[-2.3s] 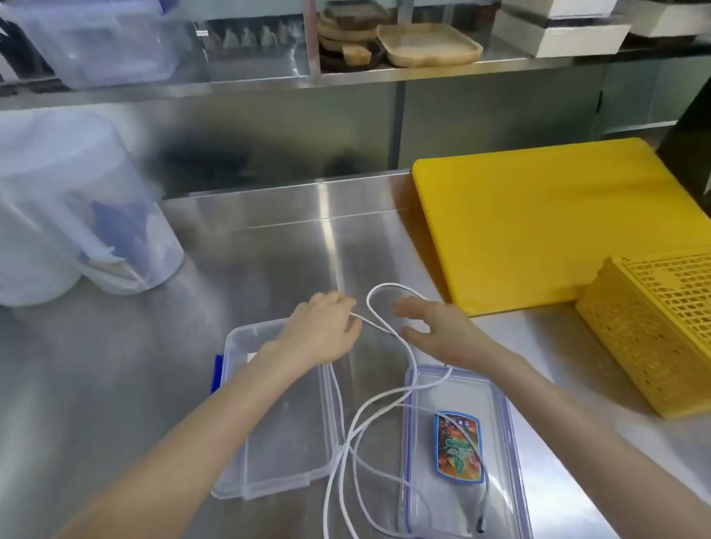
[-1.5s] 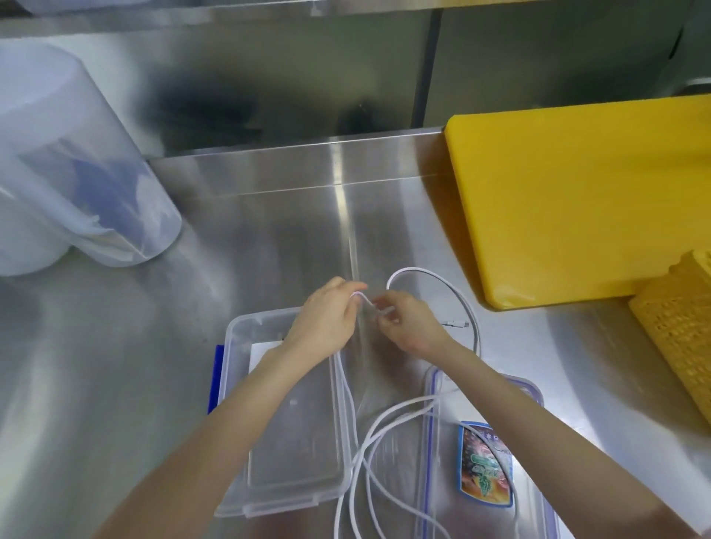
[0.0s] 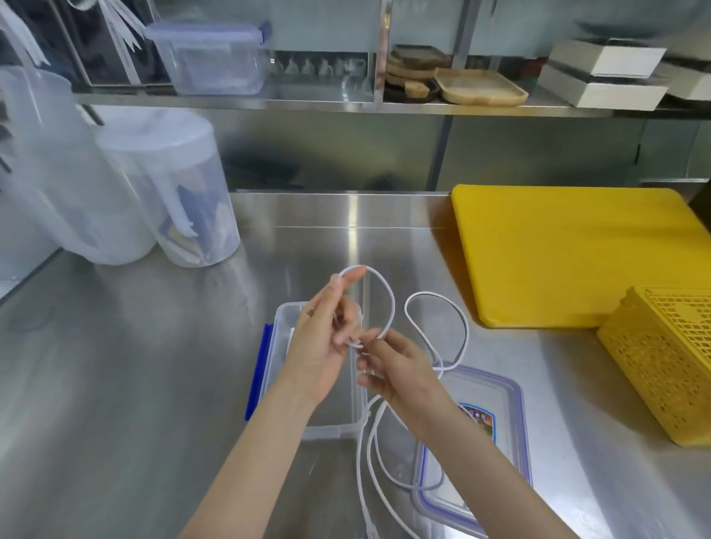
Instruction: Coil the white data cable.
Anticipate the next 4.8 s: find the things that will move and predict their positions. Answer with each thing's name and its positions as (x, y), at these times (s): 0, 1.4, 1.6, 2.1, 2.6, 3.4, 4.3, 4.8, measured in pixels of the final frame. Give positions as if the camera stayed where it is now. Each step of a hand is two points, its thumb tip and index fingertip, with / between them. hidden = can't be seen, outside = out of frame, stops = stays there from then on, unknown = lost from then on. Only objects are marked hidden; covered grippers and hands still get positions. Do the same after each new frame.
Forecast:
thin white data cable: (372, 317) (366, 295) (342, 277) (360, 294) (372, 314) (370, 309) (373, 340) (379, 348)
left hand: (339, 275)/(370, 273) (322, 237)/(348, 254) (285, 212)/(309, 228) (328, 240)/(354, 244) (355, 268)/(367, 293) (359, 290)/(365, 297) (366, 290)/(368, 322) (363, 283)/(369, 338)
right hand: (359, 337)/(351, 340) (367, 363)/(366, 391) (403, 364)/(408, 384) (425, 291)/(397, 289) (437, 271)/(415, 261) (366, 331)/(352, 317) (386, 293)/(375, 295) (388, 302)/(377, 325)

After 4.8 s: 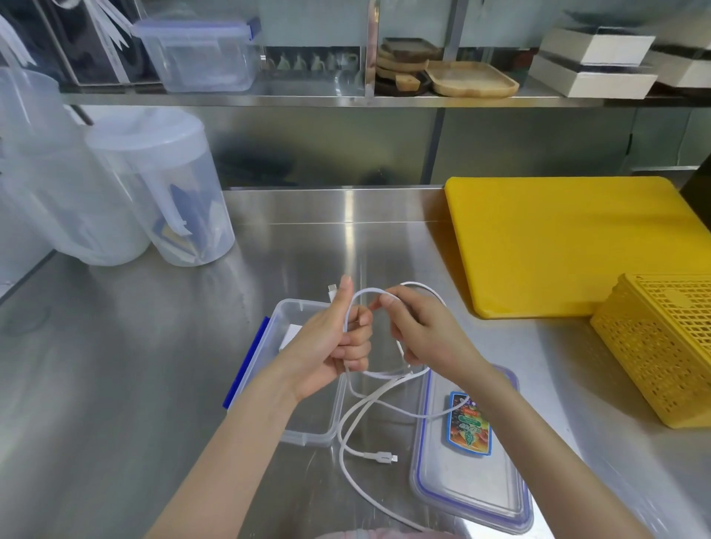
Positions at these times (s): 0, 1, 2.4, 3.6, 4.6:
thin white data cable: (372, 339) (335, 273) (294, 230) (363, 296) (374, 311)
left hand: (355, 275)/(361, 329) (280, 202)/(290, 253) (231, 184)/(246, 195) (325, 247)/(335, 268) (347, 276)/(356, 294)
right hand: (381, 294)/(370, 316) (371, 329)/(391, 362) (459, 280)/(457, 291) (382, 298)/(368, 297) (396, 279)/(390, 297)

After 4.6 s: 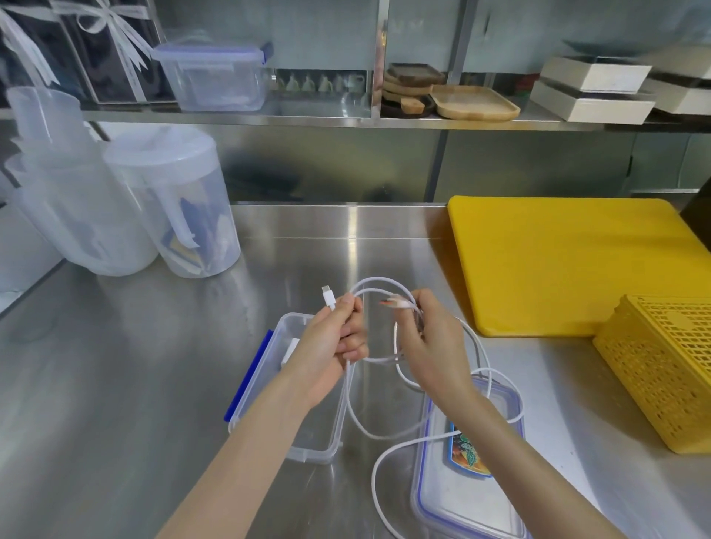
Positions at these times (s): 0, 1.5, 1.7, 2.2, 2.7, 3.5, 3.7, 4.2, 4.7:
thin white data cable: (378, 328) (357, 331) (337, 349) (368, 362) (374, 333) (344, 354) (344, 358) (354, 353) (373, 330)
left hand: (352, 293)/(360, 310) (316, 305)/(330, 323) (308, 310)/(318, 329) (348, 309)/(348, 337) (350, 304)/(362, 310) (320, 328)/(329, 336) (336, 333)/(348, 340) (366, 321)/(372, 342) (343, 295)/(347, 313)
right hand: (399, 296)/(394, 315) (431, 286)/(409, 282) (426, 296)/(421, 310) (381, 333)/(379, 362) (394, 298)/(401, 338) (495, 265)/(477, 270) (456, 283)/(433, 276) (375, 357)/(372, 337) (378, 314)/(384, 344)

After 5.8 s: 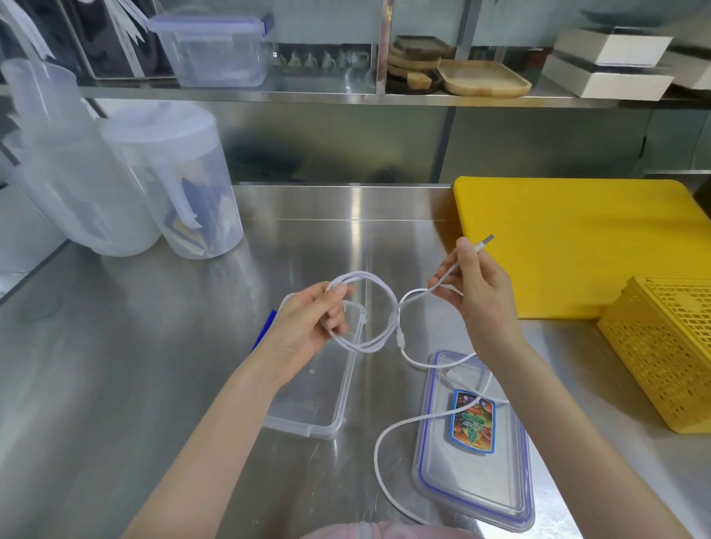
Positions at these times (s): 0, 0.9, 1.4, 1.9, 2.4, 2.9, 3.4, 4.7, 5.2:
thin white data cable: (364, 311) (361, 338) (362, 337) (377, 337) (355, 326) (326, 340) (322, 350) (302, 376) (314, 394)
left hand: (342, 284)/(349, 290) (367, 282)/(375, 307) (364, 283)/(370, 311) (368, 292)/(374, 312) (338, 293)/(345, 300) (308, 313)/(311, 315) (317, 325)/(326, 312) (282, 344)/(278, 341) (281, 373)/(283, 372)
right hand: (460, 239)/(441, 261) (369, 322)/(363, 332) (379, 304)/(374, 310) (388, 305)/(389, 284) (382, 306)/(370, 302) (347, 314)/(340, 320) (339, 312)/(331, 328) (318, 347)/(317, 338) (326, 358)/(317, 354)

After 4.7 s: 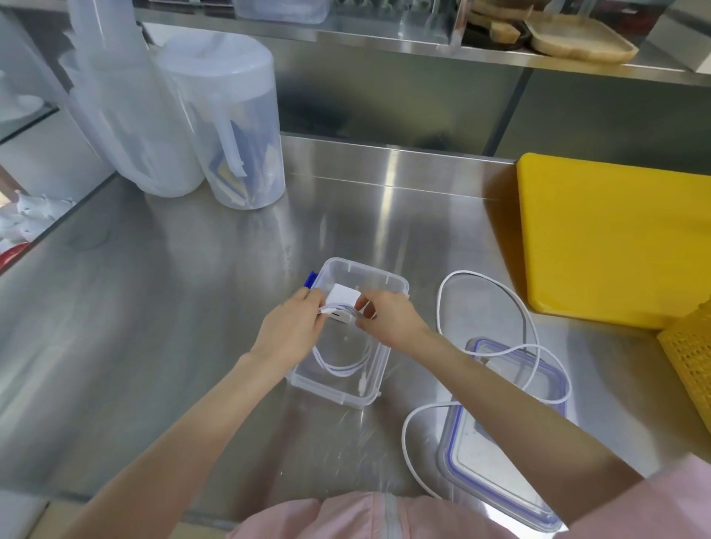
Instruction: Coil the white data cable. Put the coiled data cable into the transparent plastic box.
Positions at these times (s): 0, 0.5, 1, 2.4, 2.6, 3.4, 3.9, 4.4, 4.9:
thin white data cable: (342, 345) (350, 363) stops
thick white data cable: (491, 356) (491, 356) (491, 356) (508, 363) (513, 349) (467, 338) (465, 331) (475, 336) (435, 292)
left hand: (323, 309)/(318, 305) (317, 337)/(318, 335) (345, 332)/(348, 319) (492, 354)/(484, 355) (463, 305)/(474, 324) (415, 271)/(431, 289) (398, 273)/(409, 298) (441, 304)/(433, 334) (382, 239)/(382, 256)
right hand: (359, 317)/(357, 307) (363, 328)/(353, 322) (373, 324)/(358, 307) (511, 371)/(500, 363) (515, 348)/(502, 347) (426, 332)/(409, 326) (445, 324)/(445, 330) (443, 313)/(438, 309) (471, 341)/(469, 365)

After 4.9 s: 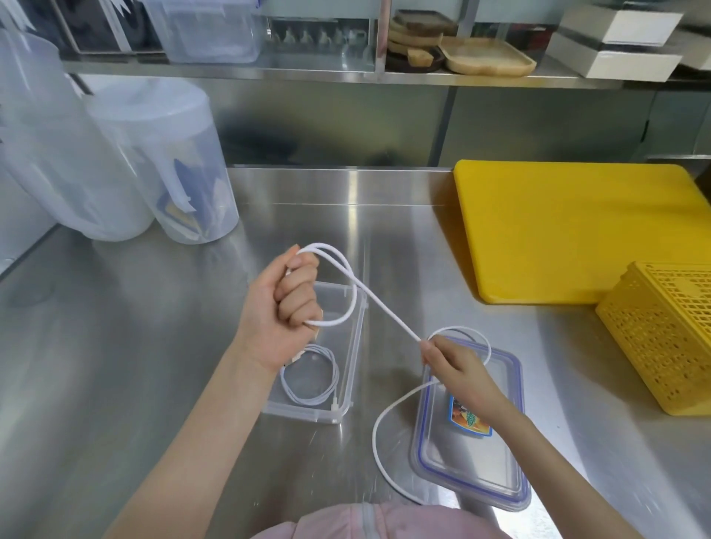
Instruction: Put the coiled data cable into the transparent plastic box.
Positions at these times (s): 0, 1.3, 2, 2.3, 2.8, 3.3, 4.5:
thick white data cable: (355, 295) (372, 320) (379, 318) (378, 305) (371, 326) (369, 294) (363, 268)
left hand: (317, 254)/(316, 269) (389, 312)/(397, 330) (382, 314)/(370, 330) (362, 277)/(364, 304) (352, 280)/(356, 310) (338, 249)/(347, 276) (326, 219)/(343, 243)
right hand: (422, 338)/(423, 361) (386, 339)/(396, 335) (442, 278)/(444, 284) (422, 296)/(423, 275) (398, 417)/(396, 404) (427, 296)/(419, 310) (407, 331)/(392, 338)

